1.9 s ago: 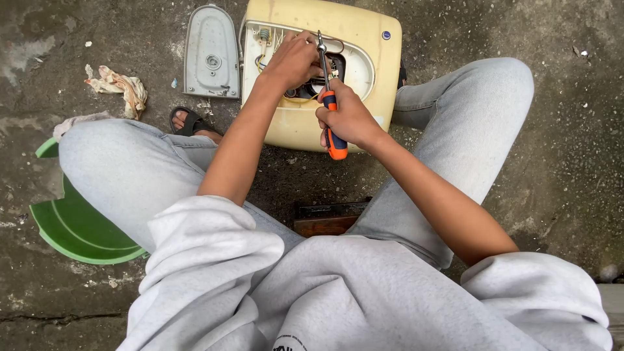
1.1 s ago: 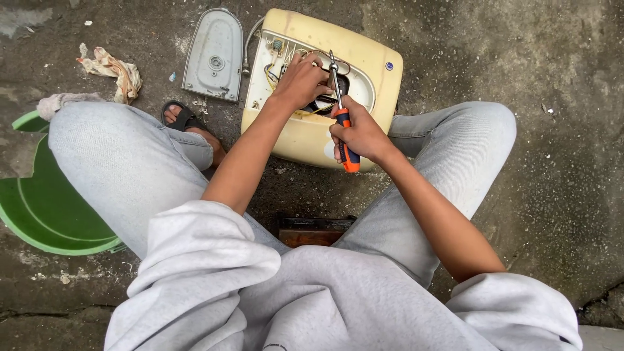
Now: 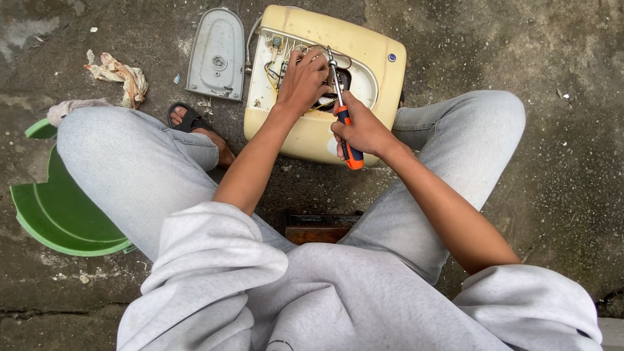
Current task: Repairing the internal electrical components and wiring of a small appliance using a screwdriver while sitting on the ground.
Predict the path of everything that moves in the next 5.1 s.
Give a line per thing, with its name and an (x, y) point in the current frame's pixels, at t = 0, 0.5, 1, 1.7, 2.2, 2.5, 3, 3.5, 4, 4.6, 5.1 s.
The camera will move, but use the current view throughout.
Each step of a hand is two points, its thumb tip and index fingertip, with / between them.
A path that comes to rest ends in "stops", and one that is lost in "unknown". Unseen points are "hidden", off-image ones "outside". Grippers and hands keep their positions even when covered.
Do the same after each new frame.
orange and navy screwdriver: (341, 109) (344, 110) (356, 104) (367, 96) (370, 94) (368, 91) (370, 91) (363, 87) (318, 115) (318, 108) (327, 105)
left hand: (332, 90)/(325, 75) (330, 91)/(325, 80) (332, 89)/(326, 86) (332, 91)/(327, 85) (333, 90)/(327, 84) (334, 90)/(326, 85) (335, 85)/(326, 84) (333, 73)/(322, 74) (337, 83)/(340, 83) (332, 84)/(336, 84) (329, 82)/(330, 81)
right hand: (334, 125)/(338, 114) (339, 124)/(342, 114) (356, 124)/(354, 112) (371, 115)/(367, 102) (375, 112)/(364, 94) (376, 109)/(371, 96) (378, 109)/(375, 98) (367, 100)/(358, 94) (310, 128)/(316, 120) (304, 120)/(311, 113) (319, 120)/(321, 110)

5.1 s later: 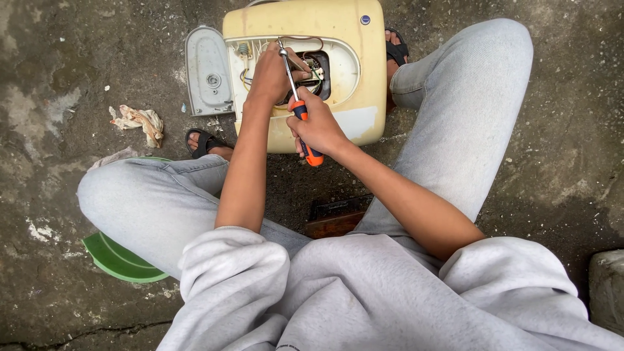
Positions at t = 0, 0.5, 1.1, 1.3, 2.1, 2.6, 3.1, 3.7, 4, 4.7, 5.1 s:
orange and navy screwdriver: (297, 103) (303, 105) (302, 107) (301, 107) (293, 87) (299, 91) (312, 84) (312, 84) (311, 80) (283, 101) (289, 102)
left hand: (305, 72)/(306, 71) (308, 76)/(302, 71) (311, 75)/(302, 83) (310, 76)/(301, 88) (304, 79)/(303, 85) (310, 85)/(304, 76) (307, 78)/(301, 79) (306, 79)/(301, 83) (304, 78)/(296, 86) (299, 71)/(299, 67) (267, 96)/(289, 83)
right hand: (294, 121)/(292, 110) (297, 124)/(291, 113) (295, 124)/(290, 114) (293, 123)/(289, 114) (285, 103)/(282, 97) (297, 112)/(294, 103) (321, 96)/(311, 86) (317, 98)/(310, 92) (319, 89)/(313, 86) (271, 113)/(273, 107) (278, 117)/(280, 109)

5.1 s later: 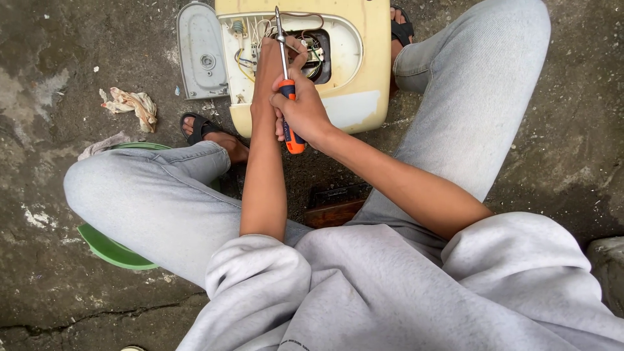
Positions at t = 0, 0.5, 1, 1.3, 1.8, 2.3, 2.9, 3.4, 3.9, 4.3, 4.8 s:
orange and navy screwdriver: (287, 83) (285, 81) (284, 74) (291, 76) (293, 75) (293, 76) (295, 77) (312, 101) (334, 36) (324, 33) (320, 34)
left hand: (263, 76)/(287, 63) (266, 58)/(278, 45) (304, 51)/(304, 54) (268, 78)/(277, 62) (308, 52)/(300, 51) (282, 56)/(286, 61) (288, 56)/(289, 51) (313, 55)/(298, 57) (315, 56)/(299, 58) (310, 60)/(302, 56) (304, 59)/(302, 53)
right hand: (275, 99)/(277, 90) (274, 96)/(276, 88) (267, 77)/(277, 82) (281, 92)/(288, 82) (281, 90)/(291, 85) (280, 90)/(291, 86) (288, 91)/(287, 65) (309, 113)/(311, 112) (320, 37)/(334, 36) (322, 45)/(322, 25) (284, 53)/(293, 51)

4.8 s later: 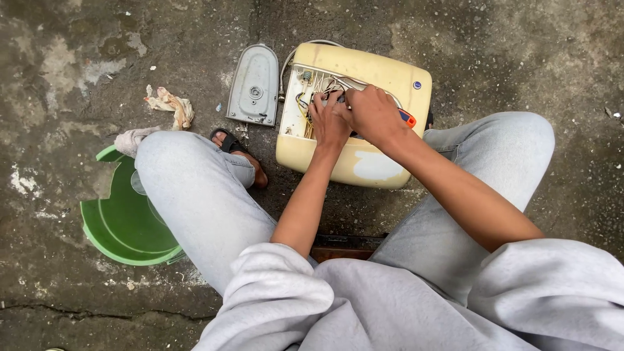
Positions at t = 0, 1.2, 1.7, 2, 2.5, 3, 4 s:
left hand: (349, 116)/(349, 111) (355, 118)/(348, 124) (359, 114)/(355, 105) (363, 119)/(352, 104) (362, 119)/(353, 108) (356, 120)/(350, 110) (357, 118)/(351, 105)
right hand: (346, 107)/(352, 108) (360, 113)/(359, 107) (371, 104)/(363, 101) (356, 97)/(365, 93) (352, 95)/(367, 95) (351, 100)/(360, 98) (351, 94)/(356, 98)

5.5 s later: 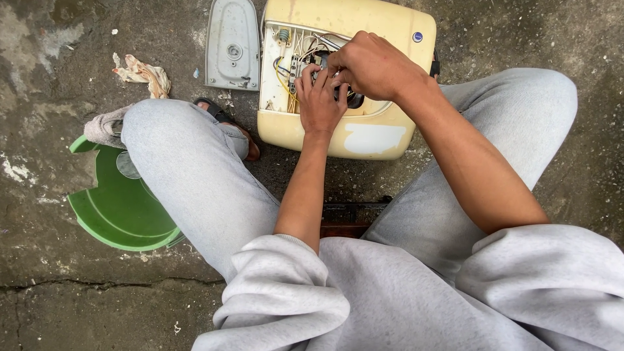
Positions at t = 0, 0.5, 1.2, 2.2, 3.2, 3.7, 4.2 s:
right hand: (348, 76)/(341, 78) (341, 80)/(346, 76) (332, 67)/(338, 61) (334, 71)/(337, 69) (347, 79)/(338, 78) (349, 74)/(351, 75) (345, 73)/(349, 75)

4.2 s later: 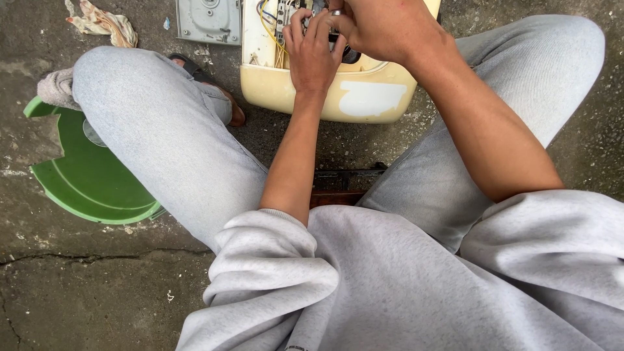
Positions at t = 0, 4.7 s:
right hand: (342, 19)/(346, 22) (341, 11)/(363, 23)

